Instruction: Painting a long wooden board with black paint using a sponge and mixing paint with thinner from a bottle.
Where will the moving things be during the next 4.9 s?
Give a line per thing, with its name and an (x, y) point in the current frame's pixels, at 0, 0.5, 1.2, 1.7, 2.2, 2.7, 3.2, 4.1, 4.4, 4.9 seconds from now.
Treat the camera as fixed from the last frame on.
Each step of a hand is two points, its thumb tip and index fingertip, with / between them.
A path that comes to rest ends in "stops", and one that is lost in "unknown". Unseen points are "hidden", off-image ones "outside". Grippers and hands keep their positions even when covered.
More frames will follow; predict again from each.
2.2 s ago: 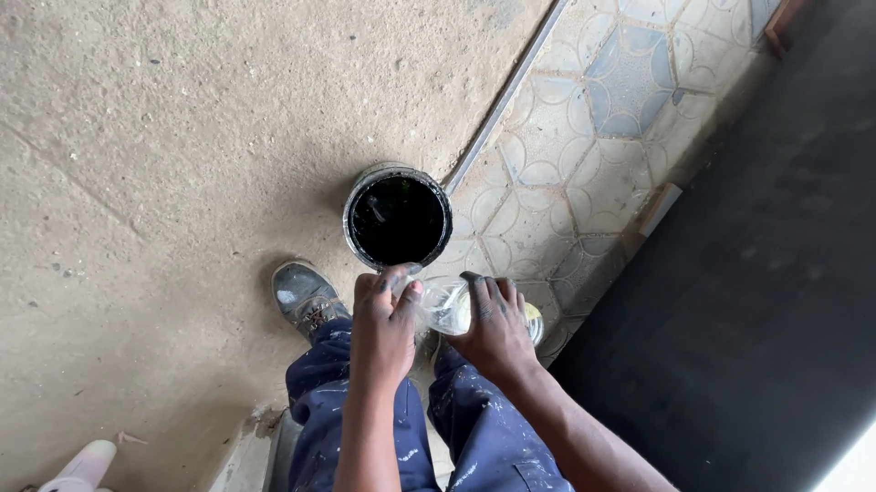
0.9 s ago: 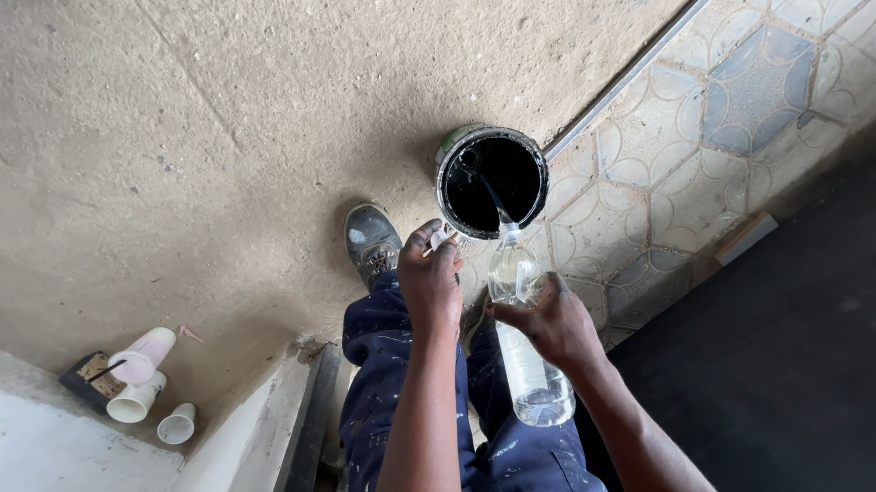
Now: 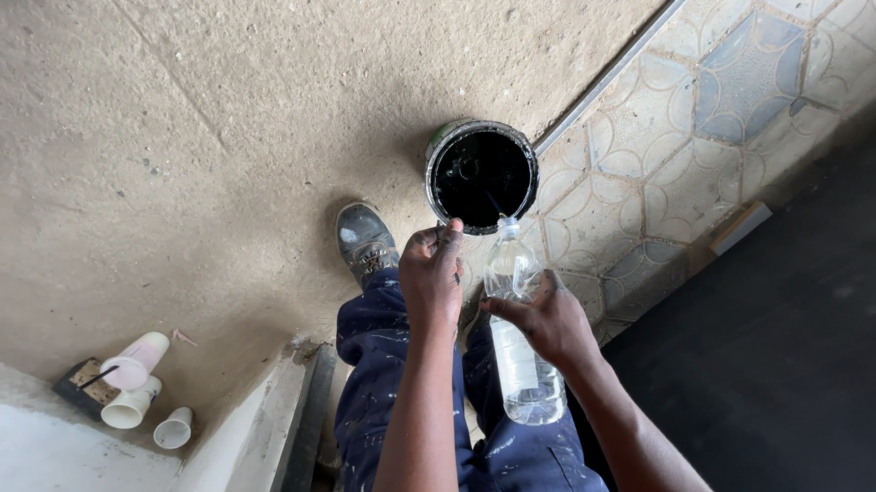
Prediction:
clear plastic thinner bottle with yellow label: (521, 332) (517, 310) (521, 277) (518, 323) (550, 327) (576, 322) (518, 318) (493, 292) (491, 285) (488, 285)
small white bottle cap: hidden hidden hidden hidden hidden (435, 235) hidden hidden (413, 243) (406, 254)
left hand: (458, 222)/(454, 236) (450, 232)/(448, 231) (432, 234)/(426, 227) (435, 226)/(432, 231) (428, 219)/(438, 235) (420, 218)/(438, 232) (437, 222)/(444, 235) (404, 229)/(426, 237) (389, 225)/(421, 233) (382, 240)/(417, 245)
right hand: (478, 297)/(533, 294) (474, 298)/(527, 278) (495, 292)/(518, 253) (512, 277)/(509, 286) (551, 254)/(506, 295) (558, 250)/(495, 291) (511, 247)/(493, 294) (493, 232)/(475, 255) (491, 224)/(479, 247) (479, 216)/(480, 238)

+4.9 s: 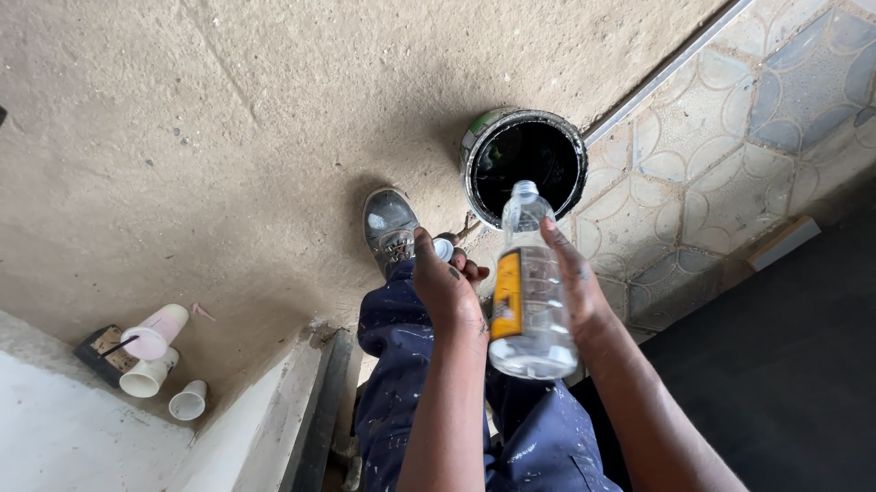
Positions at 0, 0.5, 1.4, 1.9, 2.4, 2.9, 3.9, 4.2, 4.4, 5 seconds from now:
clear plastic thinner bottle with yellow label: (530, 290) (529, 289) (532, 279) (540, 279) (537, 293) (532, 293) (526, 282) (522, 276) (529, 275) (532, 270)
left hand: (418, 232)/(454, 240) (446, 229)/(451, 234) (448, 229)/(444, 230) (446, 227)/(440, 228) (449, 225)/(443, 225) (467, 227)/(462, 227) (414, 222)/(456, 234) (443, 225)/(457, 233) (460, 223)/(457, 227) (450, 213)/(459, 225)
right hand: (531, 216)/(520, 237) (540, 221)/(510, 256) (554, 212)/(534, 228) (556, 200)/(536, 224) (547, 220)/(520, 239) (547, 223)/(517, 254) (540, 215)/(543, 243) (512, 198)/(535, 224) (514, 196)/(535, 221) (536, 200)/(550, 225)

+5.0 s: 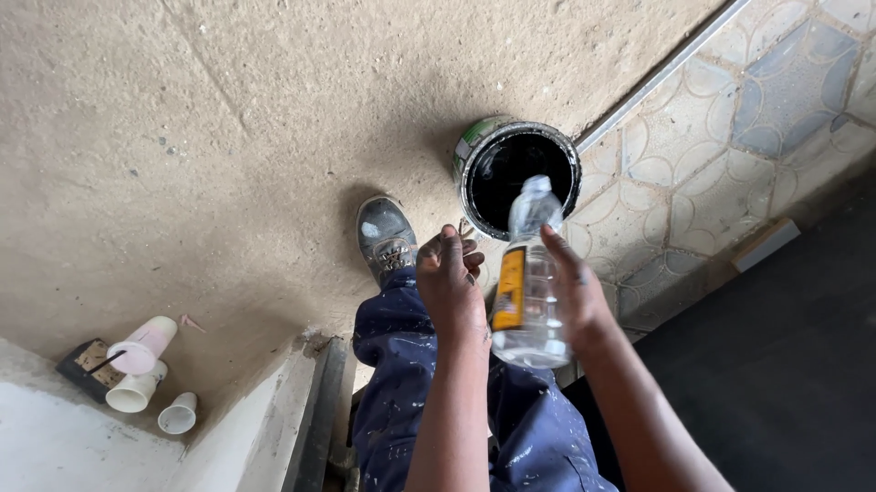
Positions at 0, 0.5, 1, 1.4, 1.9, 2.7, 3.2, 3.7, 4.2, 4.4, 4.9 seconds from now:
clear plastic thinner bottle with yellow label: (531, 280) (532, 274) (545, 272) (543, 272) (538, 270) (532, 274) (545, 282) (552, 318) (567, 355) (580, 378) (565, 366)
small white bottle cap: hidden (445, 250) hidden hidden hidden hidden hidden hidden hidden (540, 254) (528, 237)
left hand: (449, 224)/(457, 234) (424, 233)/(453, 239) (444, 233)/(450, 237) (460, 227)/(452, 230) (462, 227)/(452, 230) (444, 231)/(456, 243) (455, 238)/(461, 242) (482, 230)/(491, 226) (532, 240)/(547, 252) (538, 237)/(549, 231) (519, 239)/(519, 222)
right hand: (536, 213)/(547, 234) (542, 204)/(541, 221) (549, 203)/(544, 217) (549, 217)/(527, 229) (541, 207)/(538, 221) (544, 218)/(529, 226) (554, 232)/(535, 242) (530, 336)/(573, 274) (544, 367)/(557, 294) (578, 370)/(545, 344) (555, 355)/(548, 313)

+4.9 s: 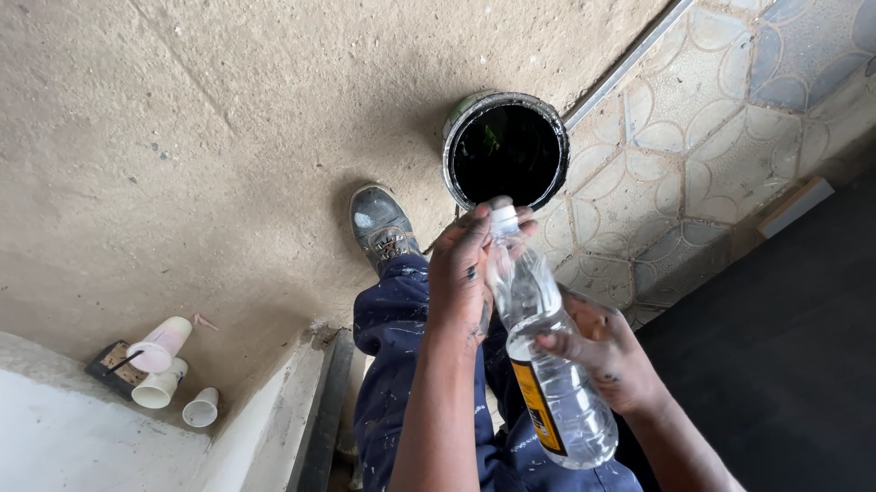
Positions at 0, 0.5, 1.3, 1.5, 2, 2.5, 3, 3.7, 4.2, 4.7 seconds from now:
clear plastic thinner bottle with yellow label: (547, 350) (566, 366) (531, 298) (565, 366) (532, 278) (462, 189) (320, 200) (267, 141) (271, 131) (271, 131)
small white bottle cap: (504, 217) (493, 229) hidden hidden hidden (324, 277) (320, 300) (246, 159) (233, 142) (233, 142)
left hand: (493, 219)/(496, 202) (490, 213)/(540, 221) (474, 209)/(476, 199) (494, 226)/(522, 220) (367, 221)/(410, 214) (331, 250)/(343, 232) (312, 266)/(304, 251) (261, 287)/(300, 246) (356, 260)/(384, 249) (460, 270)/(448, 248)
right hand: (533, 339)/(530, 295) (575, 329)/(519, 330) (517, 338)/(547, 248) (558, 347)/(531, 311) (640, 322)/(634, 244) (529, 153)/(526, 141) (302, 224)/(342, 178) (265, 175)/(246, 116) (434, 218)/(448, 189) (509, 219)/(518, 216)

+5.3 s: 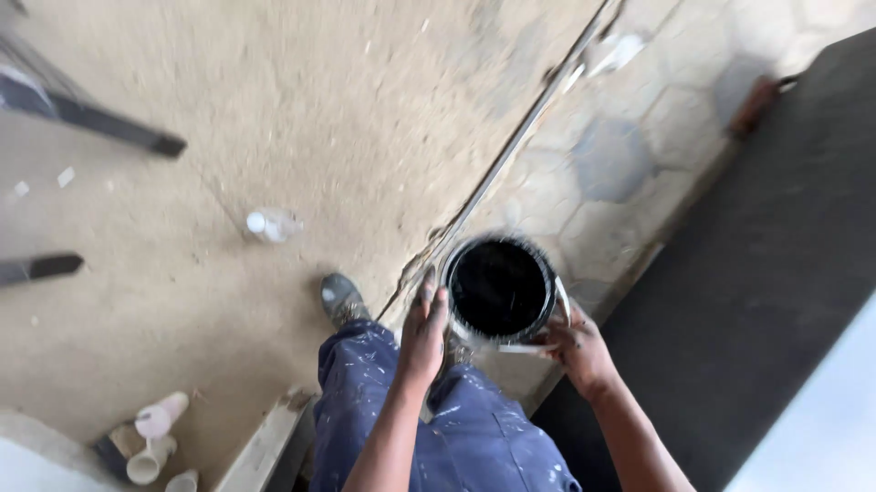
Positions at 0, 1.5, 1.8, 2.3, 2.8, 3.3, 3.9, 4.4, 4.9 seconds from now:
open can of black paint: (500, 288) outside outside outside outside outside outside outside outside
right hand: (546, 337)/(544, 296) outside outside outside outside outside outside outside outside

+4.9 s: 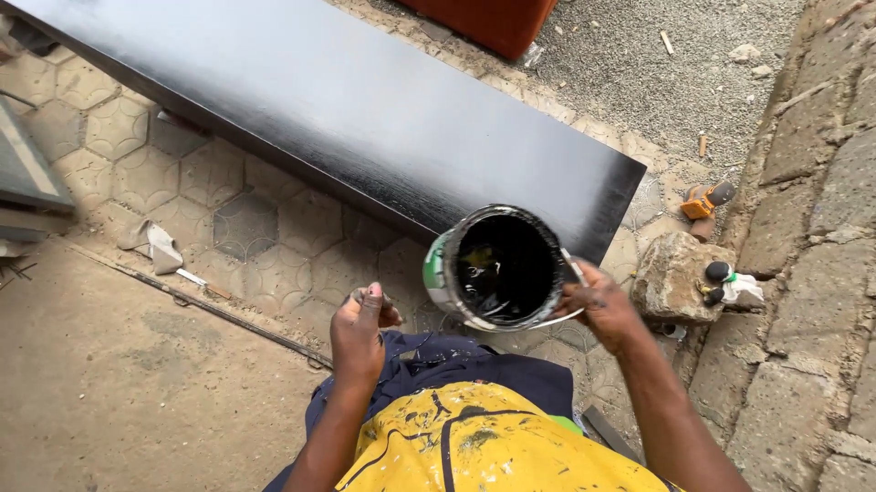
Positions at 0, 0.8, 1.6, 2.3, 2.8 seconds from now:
open can of black paint: (500, 268) (407, 262) (89, 167) outside outside
left hand: (374, 290)/(389, 310) (293, 272)/(315, 258) (89, 202)/(139, 220) outside outside
right hand: (571, 302)/(563, 262) (490, 283)/(470, 240) (133, 196)/(129, 157) outside outside

